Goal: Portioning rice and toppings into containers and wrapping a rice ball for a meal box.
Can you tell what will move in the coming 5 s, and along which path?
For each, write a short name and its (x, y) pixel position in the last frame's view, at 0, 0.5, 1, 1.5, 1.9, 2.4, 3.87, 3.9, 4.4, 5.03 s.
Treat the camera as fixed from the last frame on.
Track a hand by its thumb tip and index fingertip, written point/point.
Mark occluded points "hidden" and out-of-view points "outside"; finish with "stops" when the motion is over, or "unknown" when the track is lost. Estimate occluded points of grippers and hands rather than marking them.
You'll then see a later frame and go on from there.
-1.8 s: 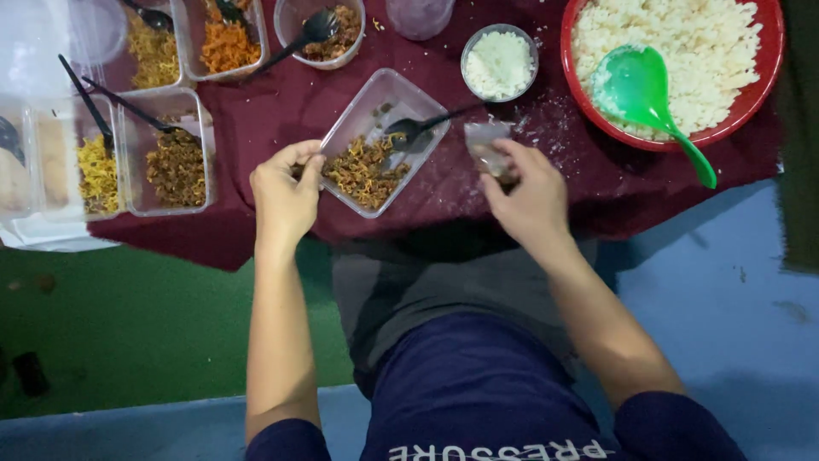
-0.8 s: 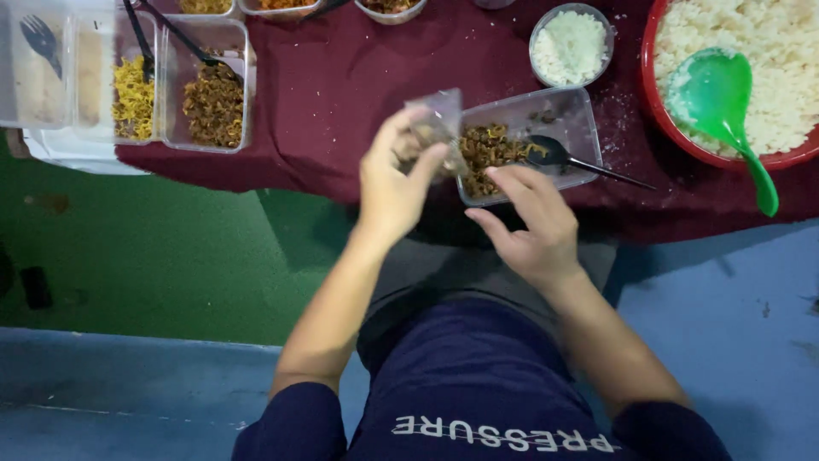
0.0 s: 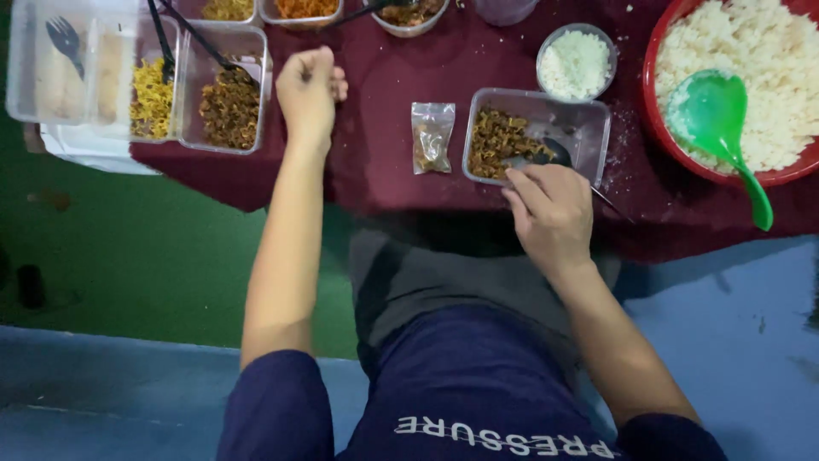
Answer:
clear rectangular container of brown topping: (537, 138) (537, 143) (532, 142) (634, 233) (600, 205) (416, 163) (323, 92) (320, 92) (331, 36) (321, 29)
black plastic spork: (569, 168) (578, 176) (579, 170) (701, 252) (678, 224) (481, 171) (353, 51) (351, 51) (359, 3) outside
clear rectangular container of orange topping: (302, 9) outside outside (468, 126) (533, 141) stops
black plastic spork: hidden hidden hidden (510, 131) (533, 138) (560, 148) stops
left hand: (325, 49)/(329, 61) (308, 8)/(317, 7) outside/(246, 0) (392, 160)/(389, 161) (464, 151)/(455, 168) (363, 204)/(358, 226) (356, 164)/(340, 154) (351, 164)/(337, 154) (324, 113)/(328, 107) (424, 132)/(424, 130)
right hand: (508, 186)/(509, 175) (556, 211)/(576, 214) (582, 179)/(585, 162) (707, 274)/(701, 239) (685, 239)/(676, 210) (516, 199)/(525, 145) (589, 383)/(590, 359) (588, 387)/(590, 364) (585, 422)/(583, 405) (611, 188)/(614, 189)

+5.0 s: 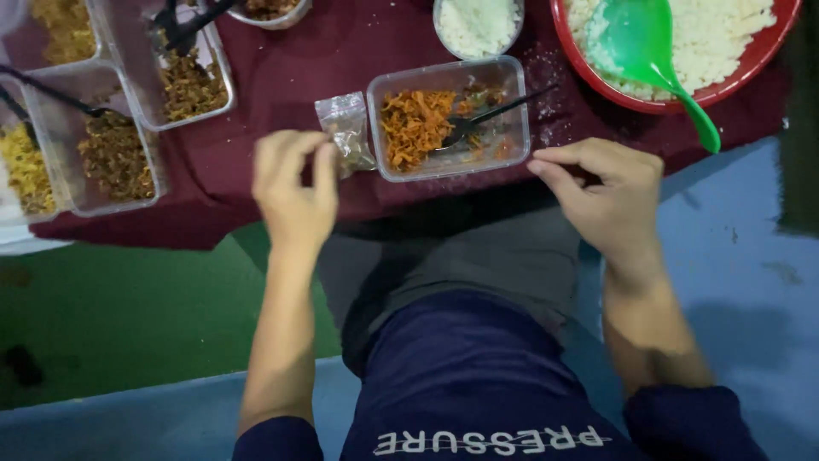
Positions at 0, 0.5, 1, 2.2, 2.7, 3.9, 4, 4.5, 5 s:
small clear zip bag with red seal: hidden hidden hidden (525, 7) (485, 172) (452, 201) (446, 202) (458, 201) (465, 236)
left hand: (321, 141)/(320, 139) (367, 14)/(362, 10) outside outside (455, 198)/(440, 159) (466, 234)/(464, 238) (472, 231)/(468, 239) (444, 218)/(447, 231) (449, 252)/(448, 251)
right hand: (534, 156)/(537, 157) (468, 83)/(464, 59) (403, 7)/outside (566, 12)/outside (517, 171)/(541, 149) (450, 237)/(458, 222) (451, 235)/(460, 218) (462, 208)/(455, 206) (473, 230)/(468, 232)

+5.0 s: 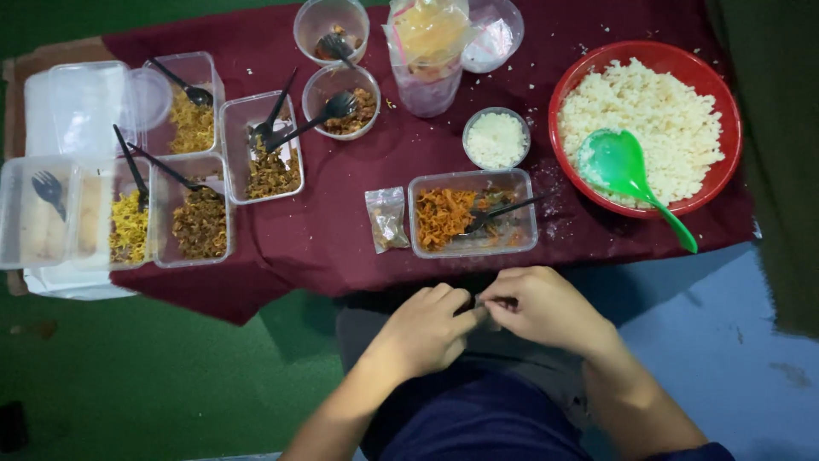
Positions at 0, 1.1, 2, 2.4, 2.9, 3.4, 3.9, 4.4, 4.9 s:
black plastic spork: (496, 213) (496, 213) (490, 209) (512, 200) (479, 210) (503, 209) (522, 217) (520, 218) (551, 205)
small clear zip bag with red seal: (482, 307) (457, 278) (424, 231) (425, 233) (425, 231) (429, 226) (429, 222) (426, 220) (459, 211)
left hand: (467, 321)/(467, 321) (439, 285)/(439, 283) (414, 241)/(415, 244) (412, 243)/(413, 244) (408, 244)/(413, 243) (414, 239)/(418, 241) (422, 235)/(422, 234) (414, 228)/(416, 227) (444, 219)/(442, 221)
right hand: (490, 302)/(484, 304) (492, 248)/(493, 224) (521, 211)/(533, 200) (545, 198)/(534, 193) (493, 224)/(482, 210) (535, 205)/(520, 201) (552, 205)/(534, 211) (555, 208)/(538, 206) (604, 200)/(583, 199)

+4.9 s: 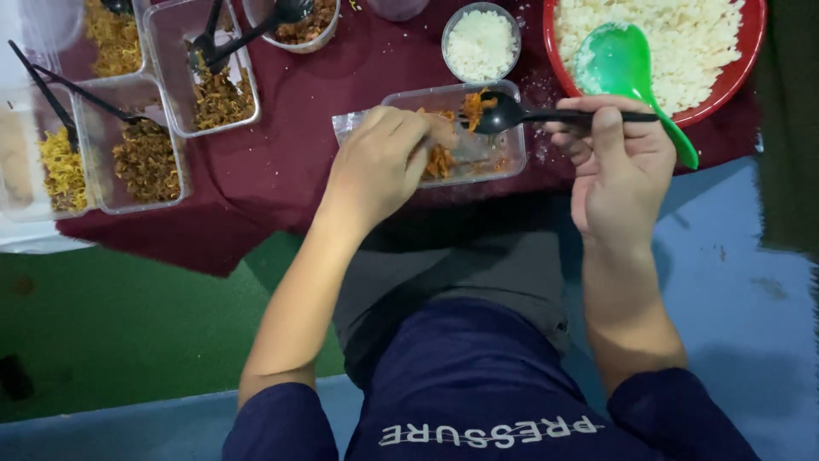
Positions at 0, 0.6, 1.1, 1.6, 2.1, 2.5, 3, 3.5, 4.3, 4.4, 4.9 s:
black plastic spork: (544, 115) (521, 120) (520, 122) (506, 132) (497, 137) (485, 127) (493, 128) (491, 134) (512, 130) (524, 128) (515, 123)
small clear zip bag with red seal: (438, 129) (438, 124) (438, 123) (434, 124) (439, 126) (449, 128) (430, 126) (407, 143) (405, 139) (410, 142) (433, 134)
left hand: (422, 139)/(419, 142) (430, 132)/(432, 130) (421, 127)/(430, 132) (418, 139)/(427, 128) (433, 137)/(436, 131) (447, 134)/(453, 131) (427, 135)/(428, 142) (399, 152)/(398, 151) (395, 145)/(401, 138) (409, 146)/(408, 143) (429, 142)/(430, 145)
right hand: (605, 105)/(580, 107) (566, 122)/(550, 119) (552, 138)/(543, 128) (525, 145)/(521, 137) (512, 148)/(508, 140) (492, 120)/(484, 116) (518, 132)/(502, 119) (524, 121)/(510, 124) (548, 117)/(539, 117) (565, 113)/(554, 116) (548, 115)/(531, 109)

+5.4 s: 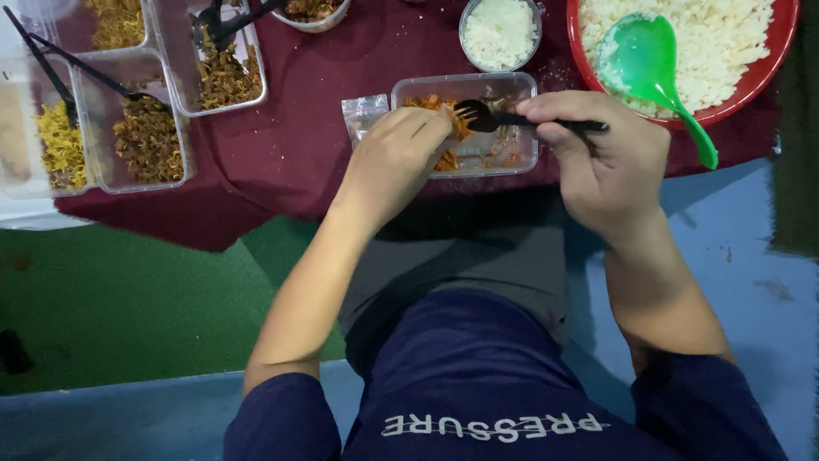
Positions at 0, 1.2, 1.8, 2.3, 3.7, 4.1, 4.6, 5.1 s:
black plastic spork: (516, 119) (500, 125) (498, 139) (494, 136) (539, 103) (504, 113) (506, 126) (499, 133)
small clear zip bag with red seal: (448, 122) (419, 130) (417, 135) (415, 129) (450, 130) (447, 126) (444, 129) (449, 137)
left hand: (438, 135)/(433, 144) (409, 143)/(412, 138) (402, 148)/(407, 145) (402, 147)/(405, 144) (445, 135)/(449, 134) (441, 137)/(438, 140) (437, 123)/(434, 138) (440, 137)/(443, 144)
right hand: (549, 115)/(540, 114) (526, 122)/(514, 117) (532, 122)/(517, 123) (522, 120)/(511, 124) (587, 78)/(570, 83) (527, 118)/(513, 110) (534, 125)/(524, 122) (524, 130)/(512, 125)

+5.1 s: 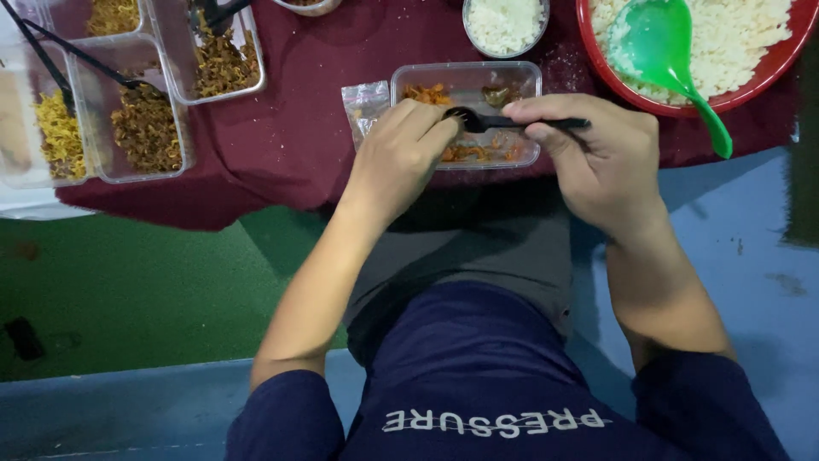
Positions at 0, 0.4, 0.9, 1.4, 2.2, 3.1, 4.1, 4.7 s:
black plastic spork: (503, 122) (560, 103) (510, 133) (503, 129) (539, 89) (525, 116) (530, 131) (530, 131)
small clear zip bag with red seal: (452, 125) (430, 115) (425, 119) (420, 116) (444, 111) (433, 117) (474, 170) (449, 172)
left hand: (443, 126)/(445, 133) (423, 118)/(423, 123) (426, 131)/(421, 131) (419, 129)/(413, 130) (440, 118)/(440, 120) (427, 102)/(424, 103) (476, 163)/(486, 161) (449, 184)/(451, 182)
right hand: (529, 119)/(517, 114) (594, 86)/(573, 89) (538, 111)/(525, 115) (534, 116)/(519, 113) (582, 76)/(561, 72) (557, 89)/(565, 86) (483, 165)/(487, 143) (455, 181)/(455, 183)

